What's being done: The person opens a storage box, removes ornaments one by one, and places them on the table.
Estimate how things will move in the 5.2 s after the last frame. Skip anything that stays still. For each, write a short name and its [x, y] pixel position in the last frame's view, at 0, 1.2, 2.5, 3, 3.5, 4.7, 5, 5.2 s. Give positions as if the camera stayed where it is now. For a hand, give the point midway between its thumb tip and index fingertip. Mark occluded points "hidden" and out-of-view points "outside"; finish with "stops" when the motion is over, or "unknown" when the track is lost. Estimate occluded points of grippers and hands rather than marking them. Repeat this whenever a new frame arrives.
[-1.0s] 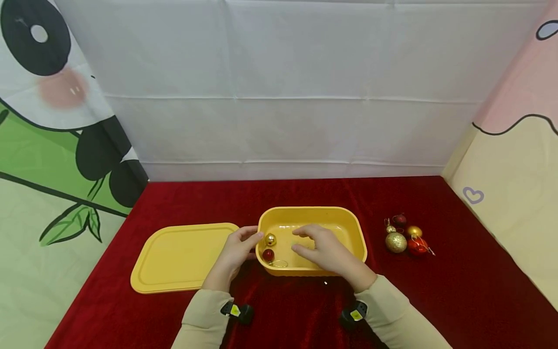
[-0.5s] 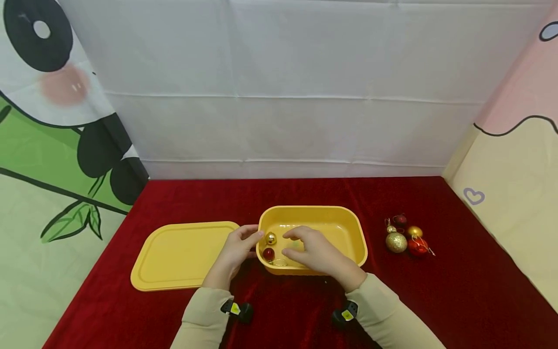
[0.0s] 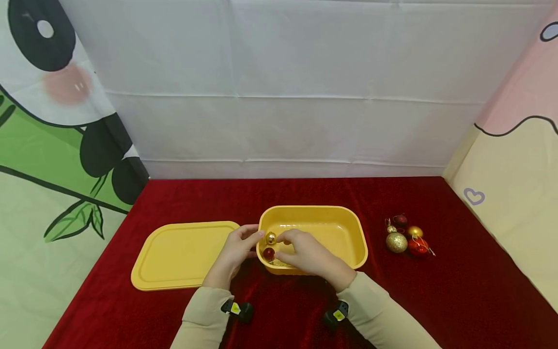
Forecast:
small dark red ball ornament: [269, 254] [269, 253] [275, 251] [279, 250] [289, 245] [309, 240] [315, 238] [318, 237]
right hand: [269, 248] [261, 251] [263, 257] [268, 249] [278, 243] [299, 238] [304, 237] [308, 236]

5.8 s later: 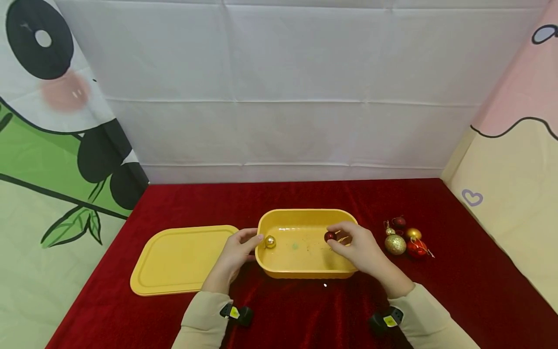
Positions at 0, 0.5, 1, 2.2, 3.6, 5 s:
small dark red ball ornament: [330, 237] [342, 234] [354, 235] [381, 237] [403, 248] hidden
right hand: [320, 236] [332, 233] [344, 232] [372, 238] [393, 248] [386, 243]

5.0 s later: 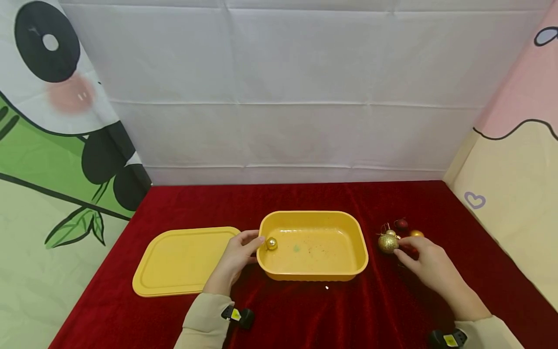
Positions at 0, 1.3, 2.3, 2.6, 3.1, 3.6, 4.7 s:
right hand: [388, 247] [358, 238] [332, 237] [325, 239] [312, 241] [297, 242] [273, 242]

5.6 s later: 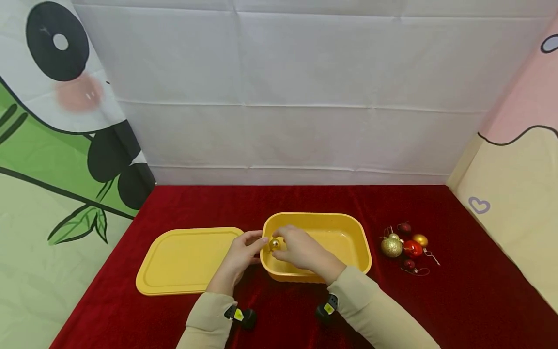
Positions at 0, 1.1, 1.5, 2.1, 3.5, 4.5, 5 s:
small shiny gold ball ornament: [275, 245] [275, 246] [276, 248] [283, 248] [312, 243] [335, 241] [353, 238]
right hand: [265, 245] [266, 250] [269, 249] [272, 246] [299, 242] [325, 239] [342, 238]

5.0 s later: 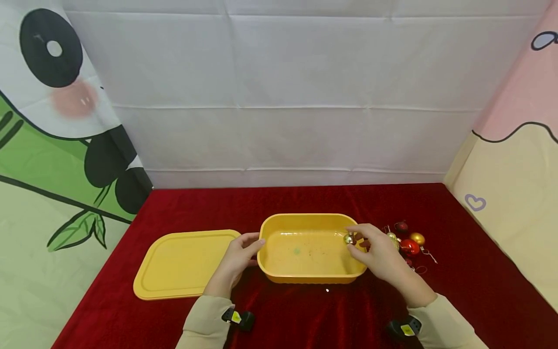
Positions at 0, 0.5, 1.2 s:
small shiny gold ball ornament: [350, 238] [369, 238] [414, 247]
right hand: [339, 238] [361, 239] [402, 245]

